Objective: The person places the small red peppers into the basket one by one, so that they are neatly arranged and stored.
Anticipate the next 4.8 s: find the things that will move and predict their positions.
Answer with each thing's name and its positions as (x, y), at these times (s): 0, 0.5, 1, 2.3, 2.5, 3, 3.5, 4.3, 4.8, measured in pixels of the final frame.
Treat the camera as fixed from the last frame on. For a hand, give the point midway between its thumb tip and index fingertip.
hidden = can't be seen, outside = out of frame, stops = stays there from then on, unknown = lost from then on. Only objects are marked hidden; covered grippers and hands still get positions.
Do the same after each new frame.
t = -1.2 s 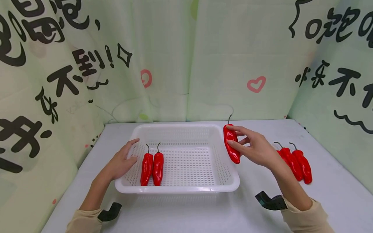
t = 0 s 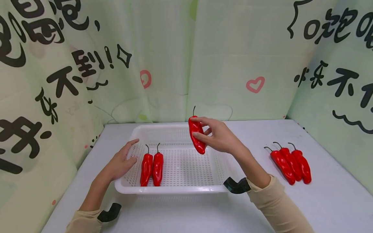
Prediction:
small red pepper: (197, 135) (187, 136) (178, 139) (173, 160) (168, 167) stops
right hand: (198, 129) (188, 129) (178, 134) (173, 158) (172, 160) (172, 159) (173, 152) (189, 137) (202, 135)

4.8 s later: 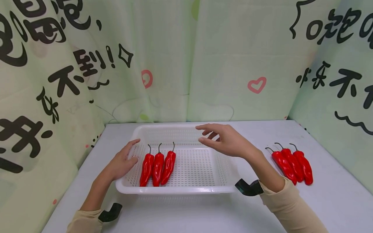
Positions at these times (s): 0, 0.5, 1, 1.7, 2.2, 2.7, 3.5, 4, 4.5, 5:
small red pepper: (284, 166) (284, 166) (284, 166) (284, 166) (284, 166) (284, 166) (284, 166) (282, 168) (276, 166) (272, 166)
right hand: (204, 136) (218, 135) (228, 137) (241, 139) (252, 140) (262, 144) (277, 151) (279, 153) (277, 155) (273, 157)

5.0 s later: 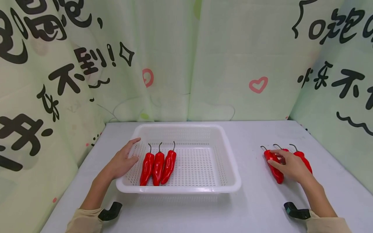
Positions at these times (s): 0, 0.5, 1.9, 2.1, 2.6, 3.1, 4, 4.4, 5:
small red pepper: (274, 166) (271, 166) (261, 152) (259, 149) (251, 144) (241, 140) (221, 133) (213, 132) (200, 136)
right hand: (274, 157) (273, 156) (264, 140) (261, 137) (254, 132) (245, 128) (225, 122) (217, 122) (202, 125)

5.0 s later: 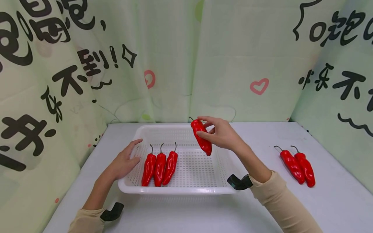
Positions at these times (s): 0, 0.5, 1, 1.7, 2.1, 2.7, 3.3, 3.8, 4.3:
small red pepper: (202, 137) (194, 146) (192, 155) (187, 164) (183, 169) stops
right hand: (203, 126) (194, 136) (191, 147) (186, 156) (184, 160) (186, 150) (191, 135) (195, 129) (207, 127)

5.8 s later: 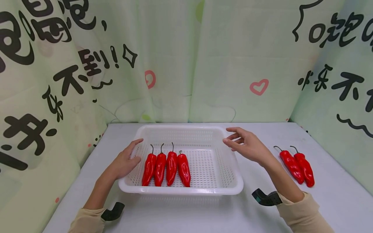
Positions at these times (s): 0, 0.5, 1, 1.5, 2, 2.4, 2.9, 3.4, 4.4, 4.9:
right hand: (230, 136) (237, 140) (243, 143) (248, 148) (257, 150) (263, 149) (273, 149) (281, 150) (291, 153) (289, 154)

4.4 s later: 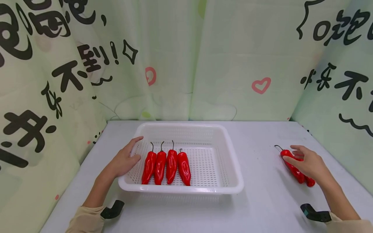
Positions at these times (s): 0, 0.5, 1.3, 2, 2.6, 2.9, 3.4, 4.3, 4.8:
small red pepper: (293, 167) (291, 165) (285, 166) (284, 162) (280, 158) (279, 157) (275, 154) (258, 146) (244, 141)
right hand: (292, 152) (290, 154) (283, 158) (283, 153) (278, 149) (275, 146) (269, 142) (251, 134) (240, 130)

